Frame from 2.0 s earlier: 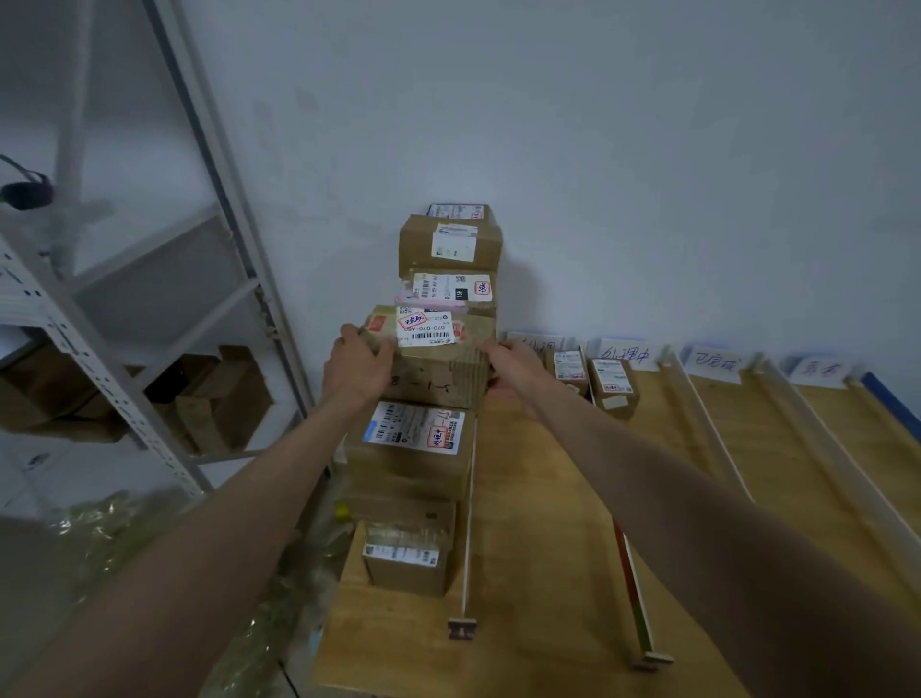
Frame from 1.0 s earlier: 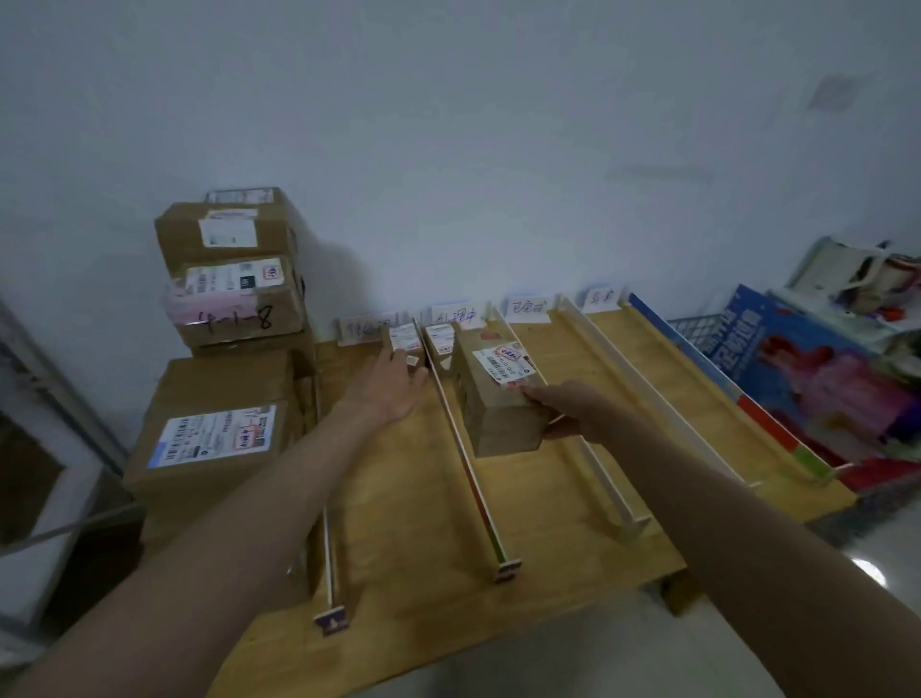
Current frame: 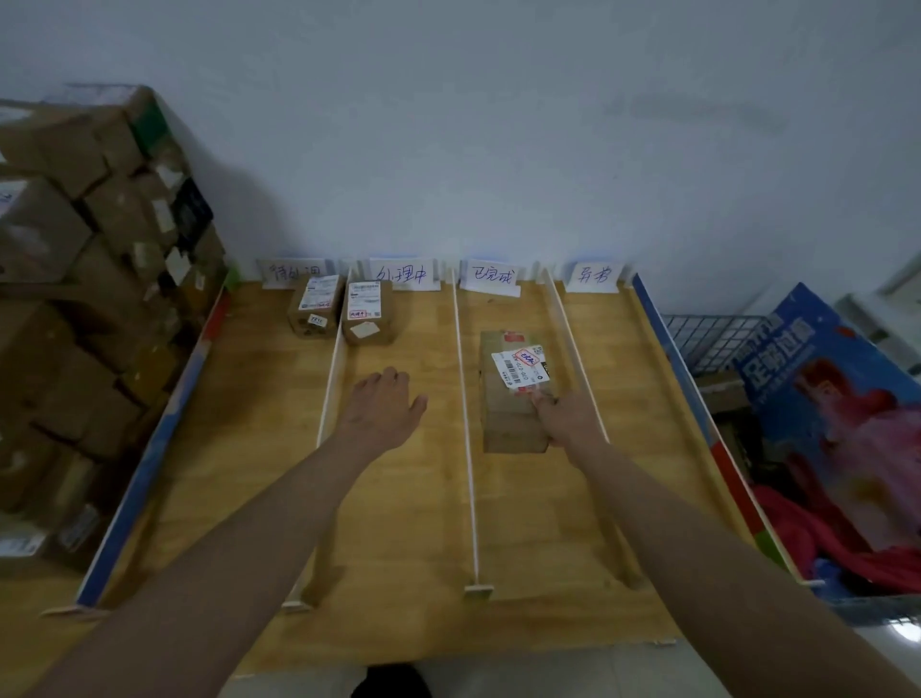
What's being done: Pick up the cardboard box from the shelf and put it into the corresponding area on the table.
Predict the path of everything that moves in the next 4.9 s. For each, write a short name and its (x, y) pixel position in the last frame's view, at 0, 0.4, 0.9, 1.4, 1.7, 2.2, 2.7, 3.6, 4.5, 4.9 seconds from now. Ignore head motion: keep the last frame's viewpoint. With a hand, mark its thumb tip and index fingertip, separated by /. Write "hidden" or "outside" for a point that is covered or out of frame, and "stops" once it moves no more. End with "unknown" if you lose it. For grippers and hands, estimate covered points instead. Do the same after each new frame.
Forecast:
cardboard box with red mark and tilted label: (514, 390) (506, 360) (487, 332) (479, 320) (480, 313) stops
left hand: (423, 391)/(403, 378) (438, 342)/(420, 334) (435, 329)/(422, 322) (432, 333)/(419, 328) (429, 328)/(415, 323) (402, 317)/(389, 309) (272, 375)/(252, 360) outside outside outside
right hand: (531, 387)/(540, 408) (523, 354)/(532, 377) (498, 334)/(509, 350) (491, 323)/(498, 338) (496, 318)/(510, 324) (480, 309)/(483, 287) (390, 339)/(401, 315) (12, 271)/(62, 254) (17, 109)/(71, 141) (22, 113)/(52, 134)

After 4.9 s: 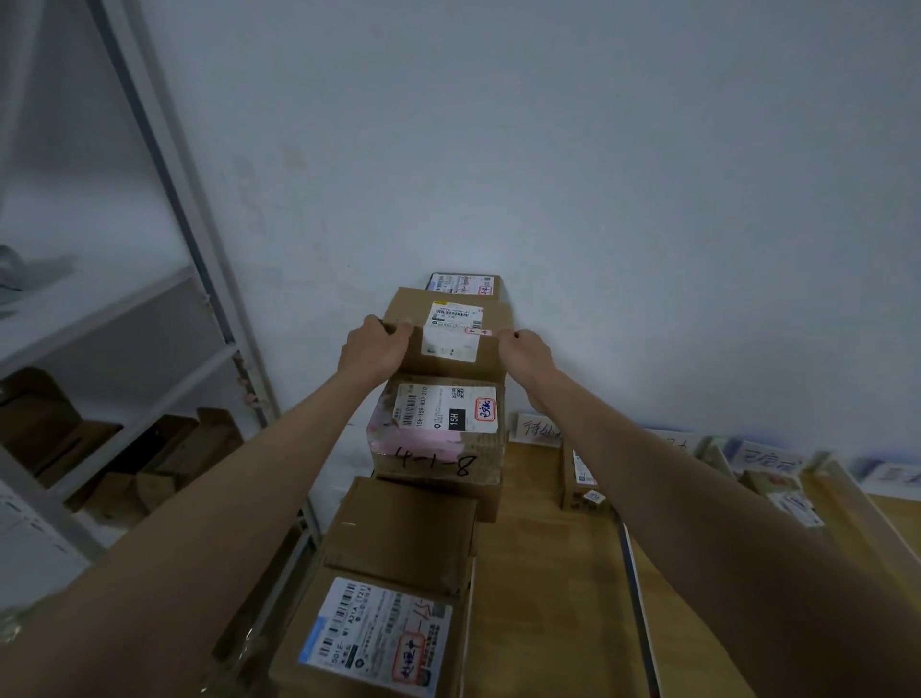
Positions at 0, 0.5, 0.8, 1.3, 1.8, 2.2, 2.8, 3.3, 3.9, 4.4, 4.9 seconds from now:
cardboard box with yellow-cornered label: (449, 332) (498, 288) (569, 313) (724, 515) outside outside outside outside outside outside (907, 543)
left hand: (406, 322)/(384, 329) (445, 286)/(428, 266) (513, 297)/(502, 263) (667, 484)/(642, 441) (911, 692)/(849, 628) outside outside outside outside outside/(909, 549) outside/(901, 550)
right hand: (507, 332)/(502, 341) (542, 303)/(580, 283) (622, 347)/(648, 330) (784, 557)/(798, 567) outside outside outside outside outside outside outside

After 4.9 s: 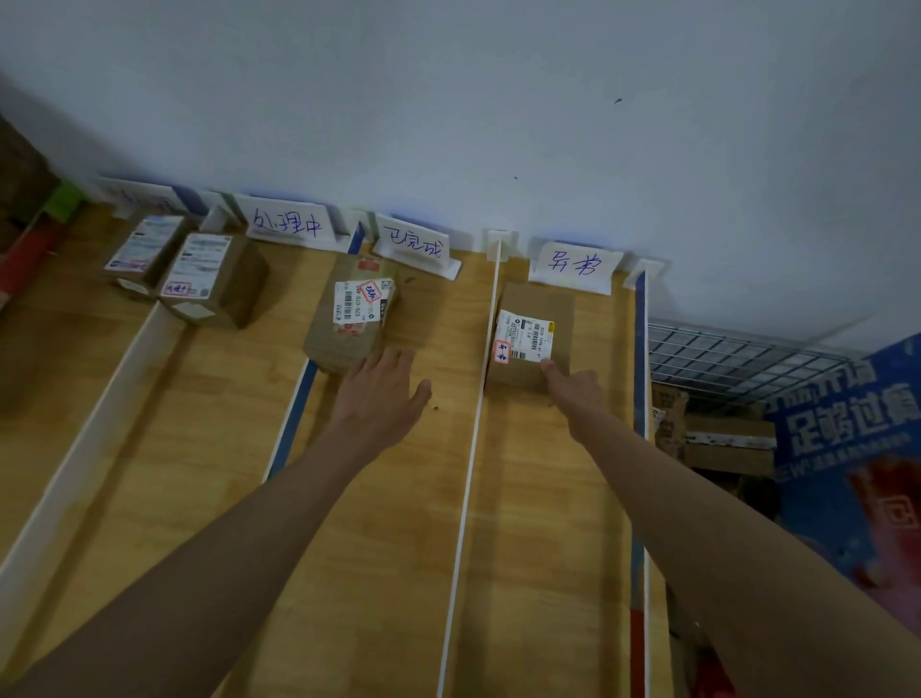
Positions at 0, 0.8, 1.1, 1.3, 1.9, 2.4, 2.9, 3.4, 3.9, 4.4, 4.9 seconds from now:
cardboard box with pink tape marked 4-1-8: outside outside outside outside outside outside outside outside outside outside (10, 538)
left hand: (426, 378)/(411, 351) (146, 467)/(135, 408) outside outside outside outside outside outside outside outside outside
right hand: (544, 361)/(577, 376) (310, 461)/(350, 404) outside outside outside outside outside outside outside outside outside/(3, 629)

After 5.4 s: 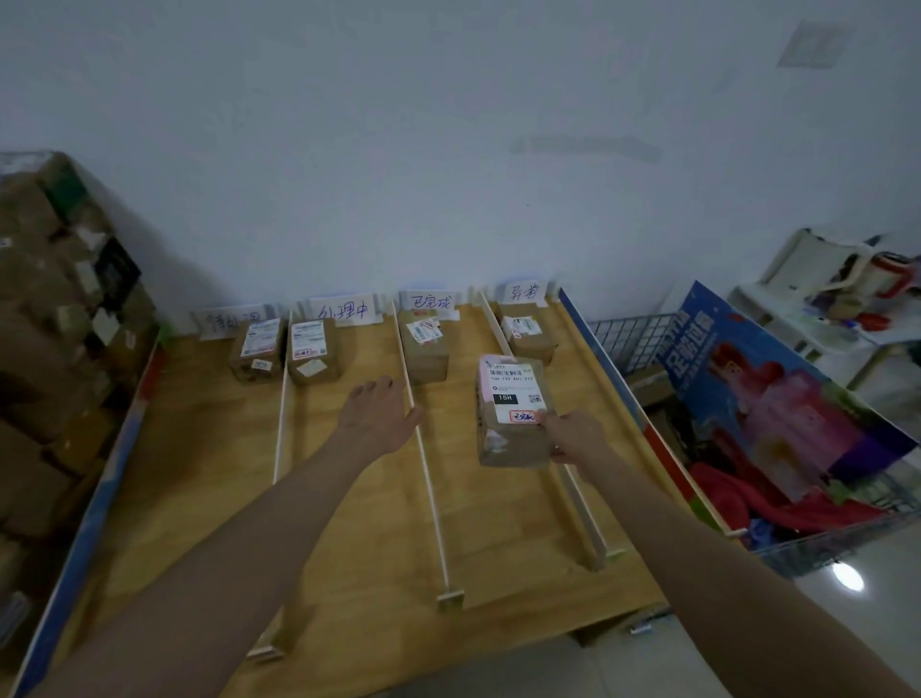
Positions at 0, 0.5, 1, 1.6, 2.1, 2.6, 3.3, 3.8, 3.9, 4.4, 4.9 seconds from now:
cardboard box with pink tape marked 4-1-8: (512, 410) (510, 374) (485, 351) (471, 340) stops
left hand: (420, 402)/(398, 385) (436, 375)/(417, 368) (433, 352)/(418, 355) (434, 346)/(422, 342) (424, 347)/(410, 343) (425, 337)/(409, 333) (217, 425)/(187, 406) outside outside outside outside
right hand: (534, 410)/(547, 430) (529, 368)/(540, 389) (501, 342)/(512, 356) (485, 340)/(491, 353) (483, 338)/(490, 348) (479, 323)/(479, 309) (334, 374)/(338, 353) (65, 417)/(97, 397) (1, 429)/(43, 410) outside outside

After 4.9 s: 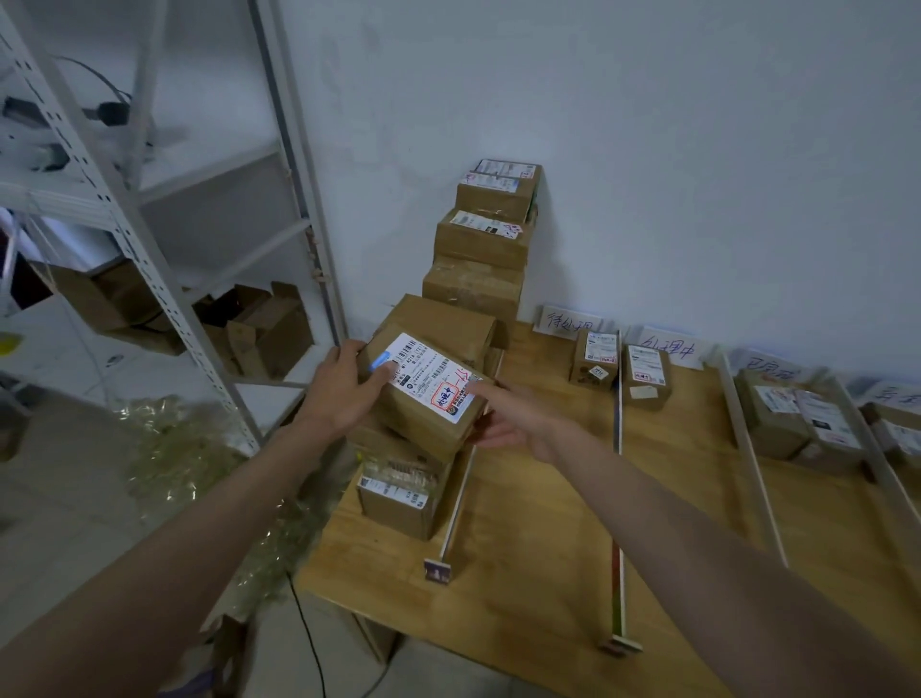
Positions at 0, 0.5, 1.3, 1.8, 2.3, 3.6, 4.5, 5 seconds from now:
cardboard box with blue-striped label: (424, 390) (520, 434) (770, 490) (776, 460) (735, 417) (697, 382) stops
left hand: (394, 363)/(366, 347) (506, 391)/(487, 358) (713, 484)/(686, 443) (720, 436)/(695, 407) (688, 397)/(668, 380) (653, 380)/(638, 368) (641, 388)/(618, 361) (571, 391)/(544, 376)
right hand: (459, 386)/(473, 387) (563, 475)/(552, 470) (812, 524)/(801, 535) (816, 476)/(808, 494) (768, 417)/(764, 433) (729, 384)/(733, 379) (741, 386)/(741, 371) (675, 388)/(673, 379)

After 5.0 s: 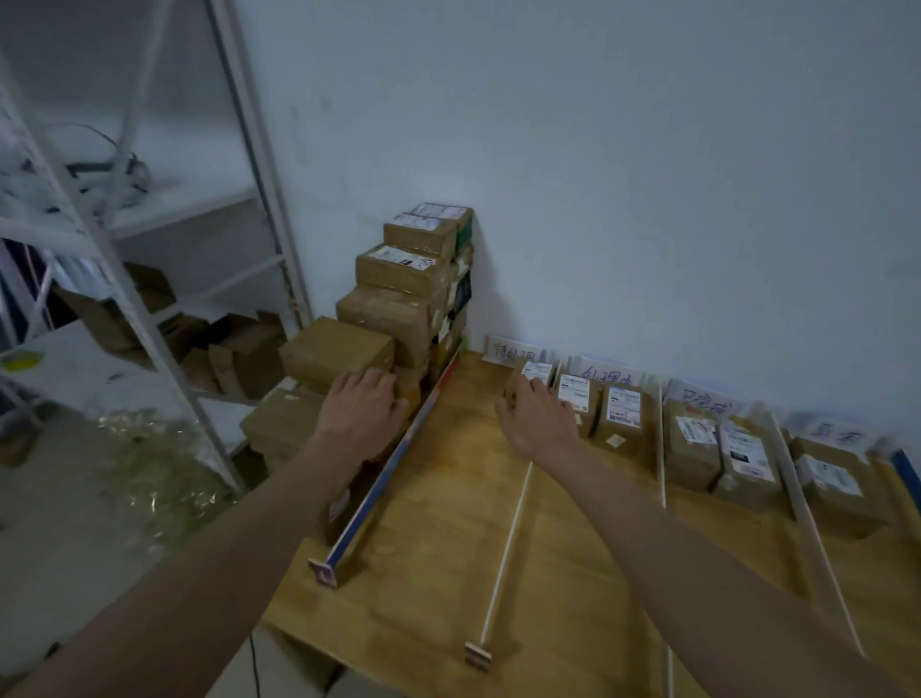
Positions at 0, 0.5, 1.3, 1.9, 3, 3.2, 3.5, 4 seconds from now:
cardboard box with QR code label: (337, 354) (337, 354) (348, 358) (348, 361) (442, 409) (461, 410) (470, 421) (523, 465)
left hand: (404, 395)/(393, 383) (297, 355)/(290, 345) (315, 336)/(308, 338) (291, 296)/(301, 326) (401, 369)/(424, 340) (421, 368)/(427, 340) (436, 409)/(447, 410) (481, 437)/(492, 445)
right hand: (500, 396)/(513, 391) (403, 358)/(424, 362) (356, 351)/(352, 379) (363, 377)/(379, 356) (440, 408)/(470, 427) (452, 424)/(459, 432) (460, 436)/(460, 455) (519, 473)/(532, 497)

